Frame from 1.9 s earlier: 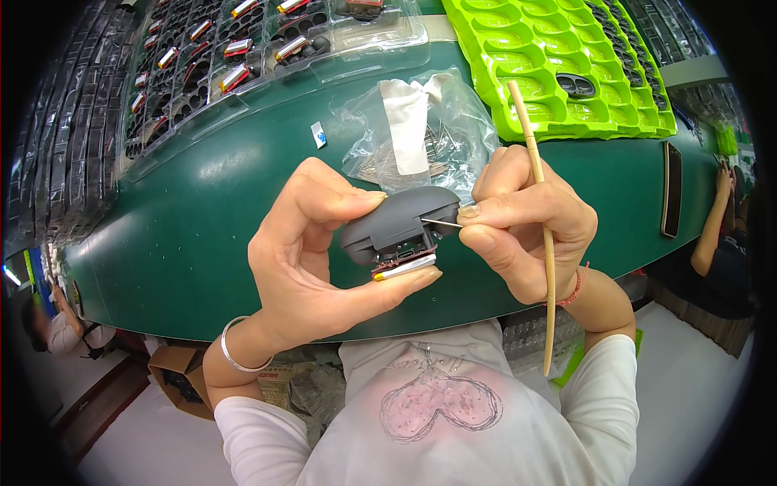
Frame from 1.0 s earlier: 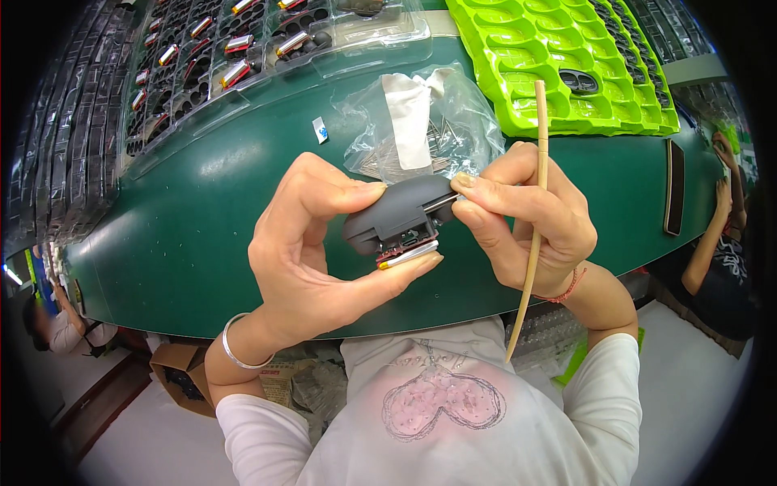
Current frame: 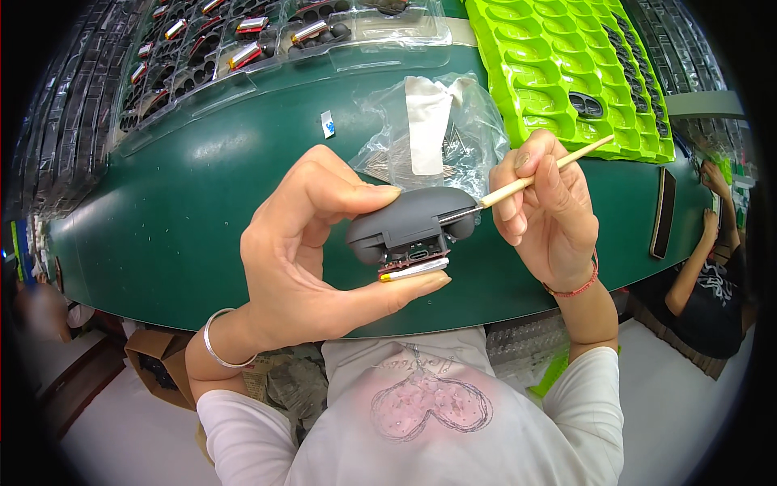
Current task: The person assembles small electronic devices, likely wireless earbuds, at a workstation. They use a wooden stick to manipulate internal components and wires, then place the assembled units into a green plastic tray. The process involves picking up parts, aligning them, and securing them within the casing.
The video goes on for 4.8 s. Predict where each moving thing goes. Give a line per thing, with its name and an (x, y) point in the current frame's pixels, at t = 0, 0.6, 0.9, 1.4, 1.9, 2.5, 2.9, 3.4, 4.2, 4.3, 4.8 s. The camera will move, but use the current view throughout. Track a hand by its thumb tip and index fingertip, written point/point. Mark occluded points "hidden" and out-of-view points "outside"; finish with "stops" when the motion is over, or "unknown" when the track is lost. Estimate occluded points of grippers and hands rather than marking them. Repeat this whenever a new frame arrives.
wooden stick: (549, 169) (568, 179) (565, 178) (557, 182) (538, 177) (531, 177) (535, 190) (572, 205) (534, 246) (533, 244) (542, 235)
dark gray earbud case with lid: (412, 228) (411, 223) (414, 220) (417, 224) (416, 224) (415, 225) (422, 227) (410, 216) (443, 207) (432, 200) (394, 24)
left hand: (421, 283)/(392, 201) (412, 266)/(390, 195) (411, 262)/(393, 197) (414, 262)/(398, 199) (414, 264)/(395, 195) (416, 264)/(395, 198) (417, 268)/(401, 200) (411, 258)/(377, 184) (421, 244)/(413, 171) (417, 238)/(406, 164) (380, 33)/(383, 14)
right hand: (559, 159)/(529, 170) (557, 184)/(538, 178) (555, 180)/(534, 178) (543, 184)/(526, 181) (547, 167)/(522, 176) (539, 170)/(515, 177) (529, 184)/(519, 189) (530, 185)/(483, 178) (457, 237)/(461, 198) (465, 224)/(466, 184) (481, 201)/(475, 168)

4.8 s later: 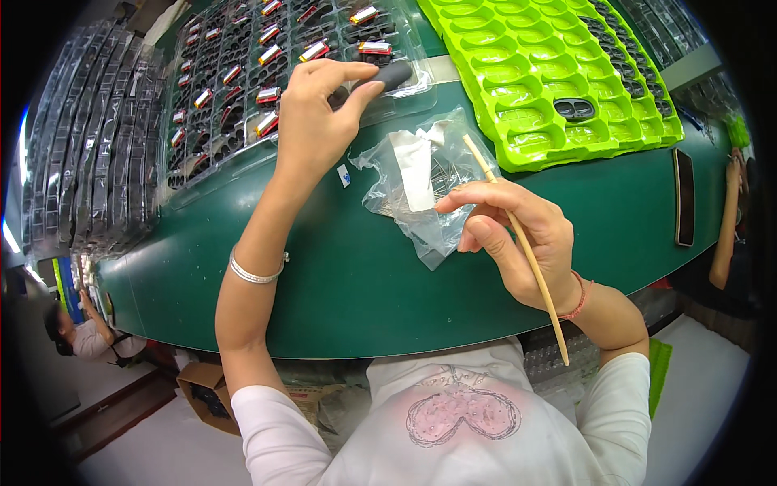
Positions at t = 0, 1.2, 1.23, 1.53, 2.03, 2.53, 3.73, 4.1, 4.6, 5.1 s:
dark gray earbud case with lid: (384, 78) (375, 92) stops
black earbud case insert with battery: (317, 52) (405, 216) (410, 220) (413, 236) (416, 255) (428, 252) (419, 262) (417, 261) (416, 256) (417, 253)
left hand: (373, 88)/(371, 70) (388, 245)/(371, 209) (397, 255)/(376, 216) (426, 283)/(391, 219) (420, 281)/(390, 227) (409, 269)/(415, 261) (431, 299)/(403, 232) (431, 301)/(403, 231) (426, 287)/(403, 233) (422, 280)/(402, 241)
right hand: (469, 225)/(458, 198) (464, 234)/(451, 195) (462, 238)/(451, 196) (458, 245)/(449, 197) (456, 261)/(454, 232) (457, 255)/(453, 234) (454, 264)/(461, 229) (453, 260)/(459, 226) (453, 255)/(457, 222) (461, 255)/(460, 223)

